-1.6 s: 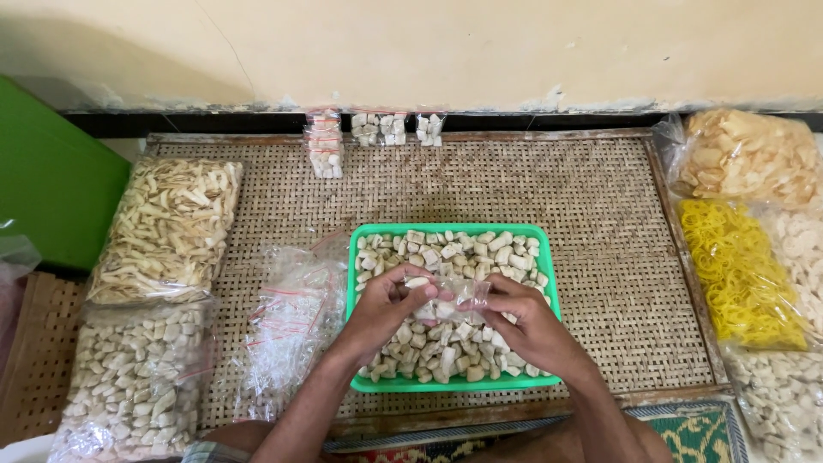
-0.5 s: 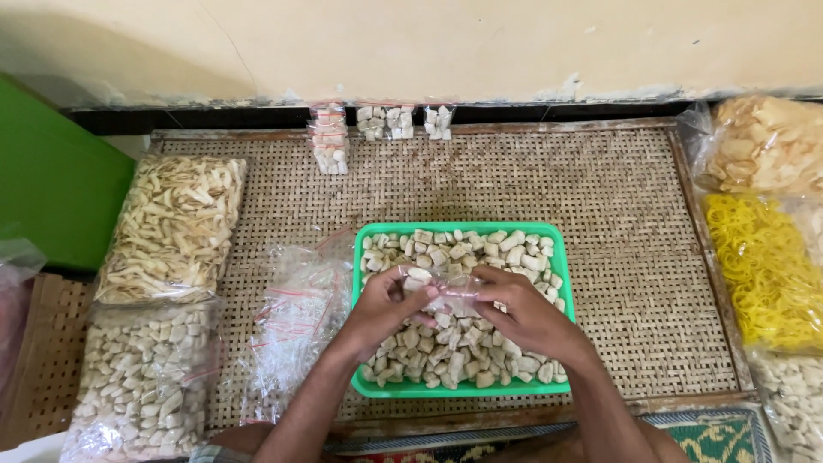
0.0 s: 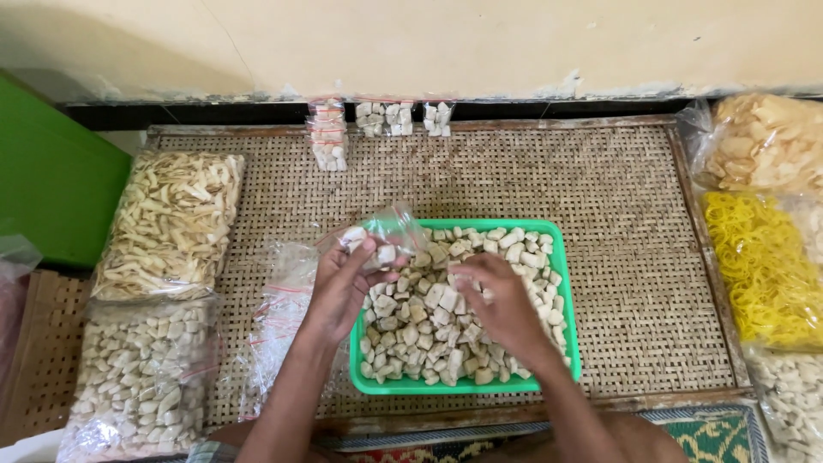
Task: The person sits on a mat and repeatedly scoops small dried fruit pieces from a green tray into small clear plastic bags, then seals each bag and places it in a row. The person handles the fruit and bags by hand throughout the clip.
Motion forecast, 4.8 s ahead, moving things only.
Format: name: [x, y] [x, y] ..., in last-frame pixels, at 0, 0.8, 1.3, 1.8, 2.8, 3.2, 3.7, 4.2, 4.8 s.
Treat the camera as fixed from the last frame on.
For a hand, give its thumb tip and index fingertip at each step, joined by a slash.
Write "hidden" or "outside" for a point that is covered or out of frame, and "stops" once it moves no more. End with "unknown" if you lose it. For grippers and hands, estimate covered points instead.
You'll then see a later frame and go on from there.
small clear zip bag of dried fruit pieces: [383, 240] [378, 242] [375, 238] [375, 251] [381, 266] [393, 276] [421, 294] stops
pale dried fruit piece: hidden hidden hidden hidden hidden [452, 269] [454, 292] [446, 290] [438, 290]
left hand: [369, 242]/[376, 240] [358, 235]/[378, 231] [352, 233]/[369, 228] [351, 248]/[369, 240] [358, 264]/[373, 257] [382, 276]/[385, 268] [407, 290]/[410, 282] [427, 298]/[420, 289] [430, 315]/[424, 287]
right hand: [460, 285]/[448, 269] [413, 285]/[410, 272] [401, 290]/[396, 277] [400, 284]/[404, 278] [401, 291]/[406, 280] [448, 285]/[463, 271] [454, 305]/[462, 284] [455, 302]/[453, 280] [454, 302]/[449, 300]

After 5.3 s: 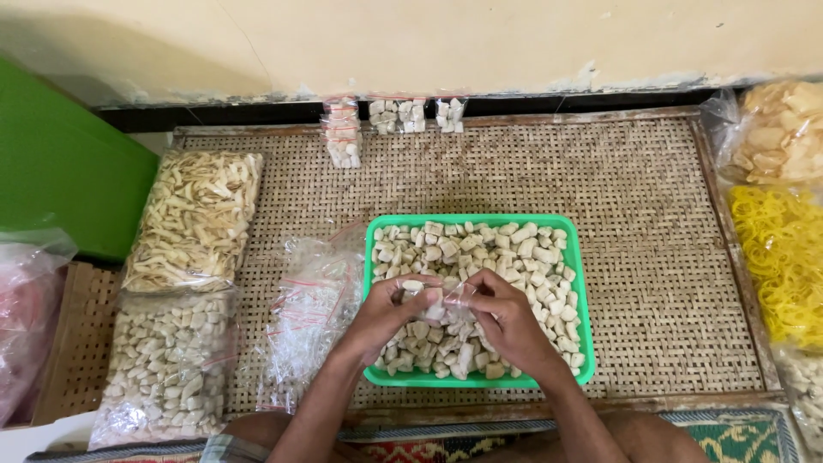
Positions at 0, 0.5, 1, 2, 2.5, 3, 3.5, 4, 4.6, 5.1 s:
small clear zip bag of dried fruit pieces: [433, 298] [411, 276] [363, 252] [372, 261] [410, 277] [436, 296] [448, 297] [459, 298] [467, 288] [459, 282]
pale dried fruit piece: hidden hidden hidden hidden [456, 268] [460, 292] [463, 282] [478, 280] [474, 272] hidden
left hand: [437, 292]/[440, 282] [408, 267]/[409, 261] [357, 250]/[358, 240] [340, 244]/[365, 240] [376, 257]/[401, 256] [437, 290]/[441, 280] [454, 296]/[458, 276] [464, 290]/[469, 286] [480, 277]/[486, 262] [461, 267]/[466, 264]
right hand: [468, 300]/[456, 308] [469, 286]/[459, 271] [441, 257]/[426, 247] [408, 275]/[407, 262] [467, 277]/[470, 265] [471, 306]/[475, 293] [474, 297]/[481, 283] [490, 293]/[497, 279] [499, 279]/[491, 270] [479, 286]/[479, 260]

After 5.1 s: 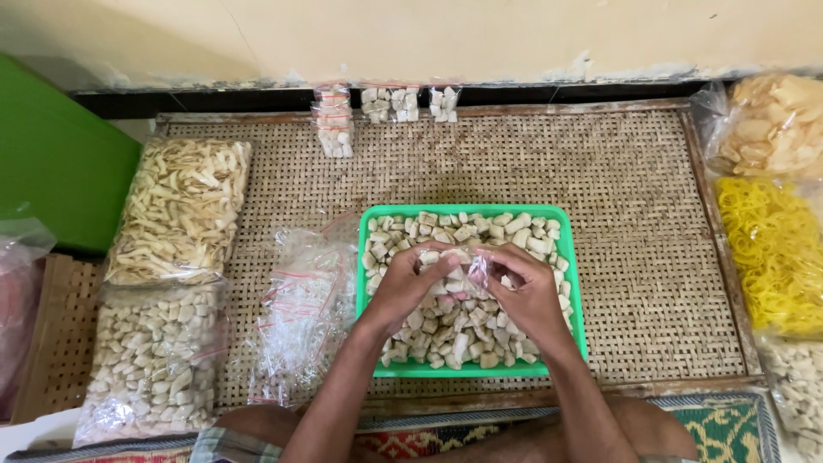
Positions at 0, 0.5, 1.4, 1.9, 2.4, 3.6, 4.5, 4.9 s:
small clear zip bag of dried fruit pieces: [453, 270] [450, 271] [397, 255] [391, 256] [399, 256] [437, 286] [440, 307] [408, 263]
left hand: [455, 255]/[460, 252] [456, 260]/[458, 255] [381, 236]/[386, 229] [390, 246]/[389, 231] [398, 236]/[404, 230] [438, 262]/[448, 261] [457, 291]/[460, 272] [413, 264]/[411, 243]
right hand: [473, 274]/[473, 248] [467, 279]/[467, 249] [461, 284]/[455, 274] [419, 285]/[411, 276] [410, 293]/[406, 287] [477, 275]/[479, 265] [467, 289]/[456, 287] [476, 274]/[467, 257]

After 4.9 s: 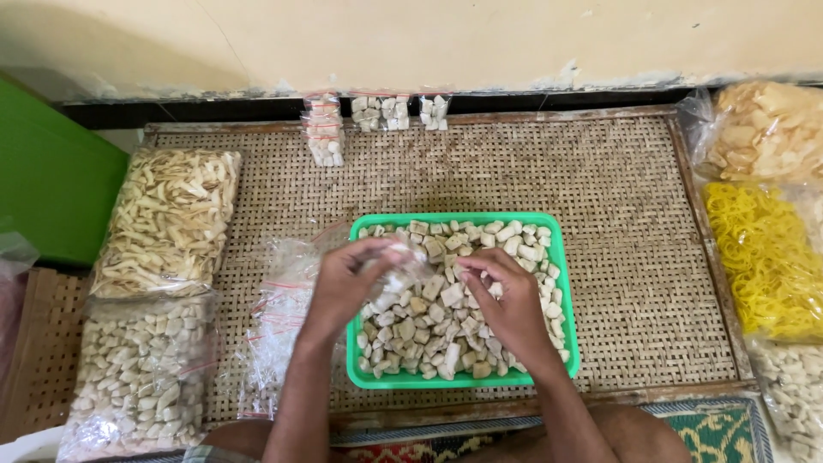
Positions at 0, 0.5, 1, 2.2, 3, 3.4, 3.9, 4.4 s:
small clear zip bag of dried fruit pieces: [397, 265] [374, 263] [378, 267] [423, 306] [424, 322] [427, 317] [412, 313] [412, 276]
left hand: [402, 266]/[400, 246] [364, 239]/[365, 225] [357, 240]/[381, 234] [439, 291]/[451, 282] [443, 299]/[451, 313] [439, 297]/[450, 295] [413, 303]/[414, 289] [413, 274]/[408, 263]
right hand: [465, 275]/[456, 259] [422, 308]/[411, 301] [396, 291]/[404, 289] [450, 304]/[442, 292] [445, 319]/[439, 312] [455, 316]/[443, 304] [449, 324]/[428, 297] [453, 287]/[435, 263]

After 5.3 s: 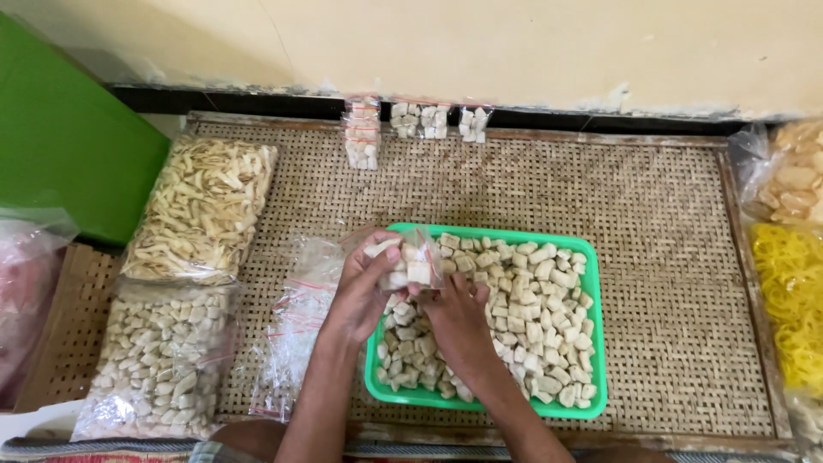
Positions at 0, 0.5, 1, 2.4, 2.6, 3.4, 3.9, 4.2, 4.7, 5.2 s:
small clear zip bag of dried fruit pieces: [405, 262] [413, 264] [464, 287] [487, 300] [482, 301] [487, 316] [459, 280] [404, 187] [389, 143] [386, 139]
left hand: [393, 249]/[399, 240] [402, 252]/[405, 244] [461, 280]/[460, 267] [485, 299]/[482, 273] [474, 296]/[477, 280] [488, 301]/[491, 291] [449, 295]/[445, 271] [382, 231]/[381, 218] [391, 221]/[393, 214] [393, 220]/[393, 213]
right hand: [425, 315]/[416, 306] [441, 305]/[438, 294] [511, 305]/[520, 281] [516, 306]/[512, 286] [513, 305]/[506, 285] [499, 303]/[504, 265] [471, 260]/[468, 260] [407, 170]/[412, 176] [390, 137]/[393, 139] [381, 140]/[384, 120]

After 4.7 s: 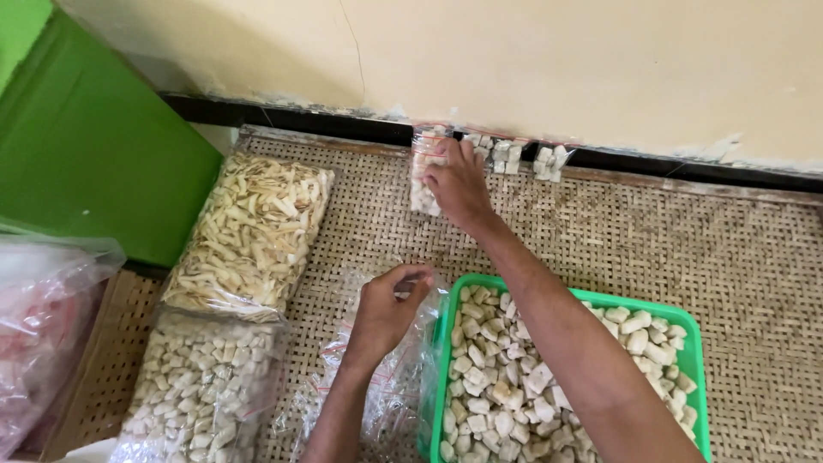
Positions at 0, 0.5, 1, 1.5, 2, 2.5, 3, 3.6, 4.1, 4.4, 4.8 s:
small clear zip bag of dried fruit pieces: [427, 188] [425, 185] [426, 189] [425, 190] [419, 214] stops
empty small clear zip bag: hidden hidden hidden hidden hidden hidden [374, 327] [507, 362] [507, 387] [518, 366] [506, 376]
left hand: [430, 281]/[431, 271] [431, 280]/[431, 270] [436, 286]/[436, 270] [442, 286]/[442, 271] [424, 292]/[426, 279] [376, 352]/[383, 325] [392, 349]/[389, 346] [506, 407]/[481, 336] [506, 395]/[509, 385] [502, 391]/[508, 365] [495, 392]/[503, 381]
right hand: [428, 180]/[431, 181] [419, 184]/[424, 164] [427, 223]/[431, 230] [427, 233]/[433, 238] [521, 335]/[515, 322] [546, 430]/[551, 424] [524, 433]/[530, 421] [509, 408]/[515, 383] [514, 407]/[516, 391] [532, 399]/[539, 394] [526, 405]/[538, 393]

